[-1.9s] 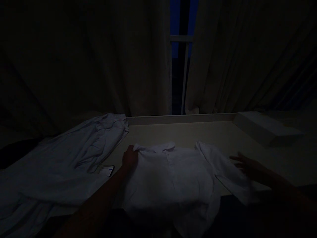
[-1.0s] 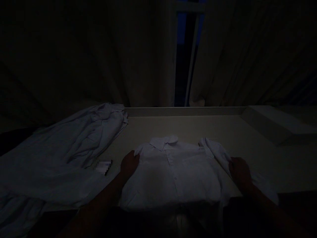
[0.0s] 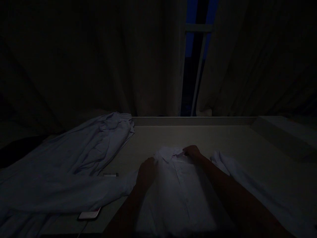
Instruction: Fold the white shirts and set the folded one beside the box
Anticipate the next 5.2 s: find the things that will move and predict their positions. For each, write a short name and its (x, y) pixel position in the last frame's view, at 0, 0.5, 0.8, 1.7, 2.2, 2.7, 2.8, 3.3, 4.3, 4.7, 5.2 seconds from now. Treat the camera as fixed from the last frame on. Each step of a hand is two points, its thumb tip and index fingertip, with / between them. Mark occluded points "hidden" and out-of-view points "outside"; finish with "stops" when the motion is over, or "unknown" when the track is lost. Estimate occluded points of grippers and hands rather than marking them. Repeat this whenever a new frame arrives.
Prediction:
white collared button-up shirt: (181, 193) (181, 199) (178, 197) (189, 202) (188, 203) (185, 199) stops
left hand: (157, 163)/(155, 162) (154, 170)/(156, 166) (163, 162)/(159, 154) (189, 169)/(191, 166) (185, 165)/(186, 171) (175, 154)/(169, 150) (176, 153)/(170, 152) (171, 159)/(170, 156) (169, 155)/(167, 155) (170, 157)/(167, 157) (173, 159)/(171, 153)

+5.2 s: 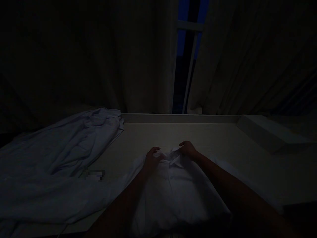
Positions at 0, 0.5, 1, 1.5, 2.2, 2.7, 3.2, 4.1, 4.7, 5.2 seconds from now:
white collared button-up shirt: (173, 193) (173, 192) (173, 193) (174, 196) (177, 195) (176, 190) (176, 190) (176, 182) stops
left hand: (162, 155)/(161, 149) (167, 154)/(169, 147) (164, 148)/(167, 145) (172, 151)/(173, 151) (174, 147)/(174, 145) (165, 161)/(163, 148) (158, 146)/(158, 147) (158, 139)/(159, 138) (161, 135)/(161, 135) (161, 137)/(162, 135)
right hand: (180, 150)/(180, 146) (180, 154)/(179, 142) (182, 152)/(180, 142) (184, 153)/(179, 141) (181, 149)/(181, 145) (182, 142)/(182, 147) unknown

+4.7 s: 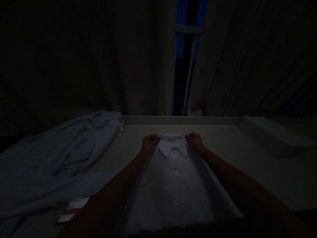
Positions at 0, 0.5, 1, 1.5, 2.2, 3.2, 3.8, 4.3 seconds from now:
white collared button-up shirt: (175, 185) (174, 186) (174, 186) (175, 187) (177, 190) (175, 181) (179, 192) (179, 193)
left hand: (160, 138)/(160, 138) (160, 140)/(161, 138) (164, 138)/(165, 137) (167, 141)/(168, 137) (158, 148)/(158, 142) (136, 124)/(137, 121) (122, 118)/(119, 117) (132, 133)/(129, 129)
right hand: (186, 136)/(186, 138) (184, 138)/(183, 138) (181, 138)/(184, 137) (177, 136)/(183, 139) (197, 152)/(199, 151) (211, 138)/(211, 137) (249, 121)/(250, 121) (235, 123)/(239, 123)

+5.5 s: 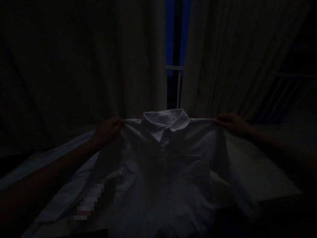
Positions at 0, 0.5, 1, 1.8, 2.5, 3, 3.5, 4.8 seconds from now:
white collared button-up shirt: (166, 177) (170, 186) (170, 189) (166, 186) (169, 188) (167, 186) stops
left hand: (124, 124)/(124, 127) (134, 132)/(130, 132) (133, 142)/(127, 149) (133, 145)/(135, 145) (146, 153)/(146, 152) (156, 147)/(154, 147) (159, 148)/(158, 148) (166, 154)/(162, 148)
right hand: (213, 123)/(214, 126) (214, 133)/(217, 134) (210, 140)/(212, 144) (202, 144)/(200, 144) (188, 150)/(188, 150) (180, 146)/(179, 144) (173, 148)/(175, 148) (169, 151)/(171, 147)

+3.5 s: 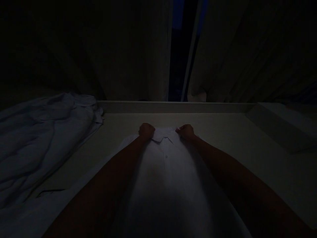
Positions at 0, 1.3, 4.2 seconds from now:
white collared button-up shirt: (167, 185) (167, 188) (168, 200)
left hand: (155, 129)/(154, 129) (166, 142)/(161, 131) (222, 173)/(222, 161)
right hand: (177, 131)/(180, 131) (171, 138)/(174, 130) outside

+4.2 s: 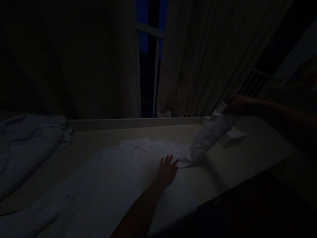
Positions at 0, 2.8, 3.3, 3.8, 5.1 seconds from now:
white collared button-up shirt: (134, 193) (131, 198) (135, 194) (141, 187) (139, 186)
left hand: (178, 168)/(179, 160) (176, 170)/(177, 169) (174, 175)/(175, 174) unknown
right hand: (225, 109)/(225, 109) (178, 172)/(178, 164) (179, 169)/(177, 167) (179, 169)/(177, 167) (172, 151)/(171, 144)

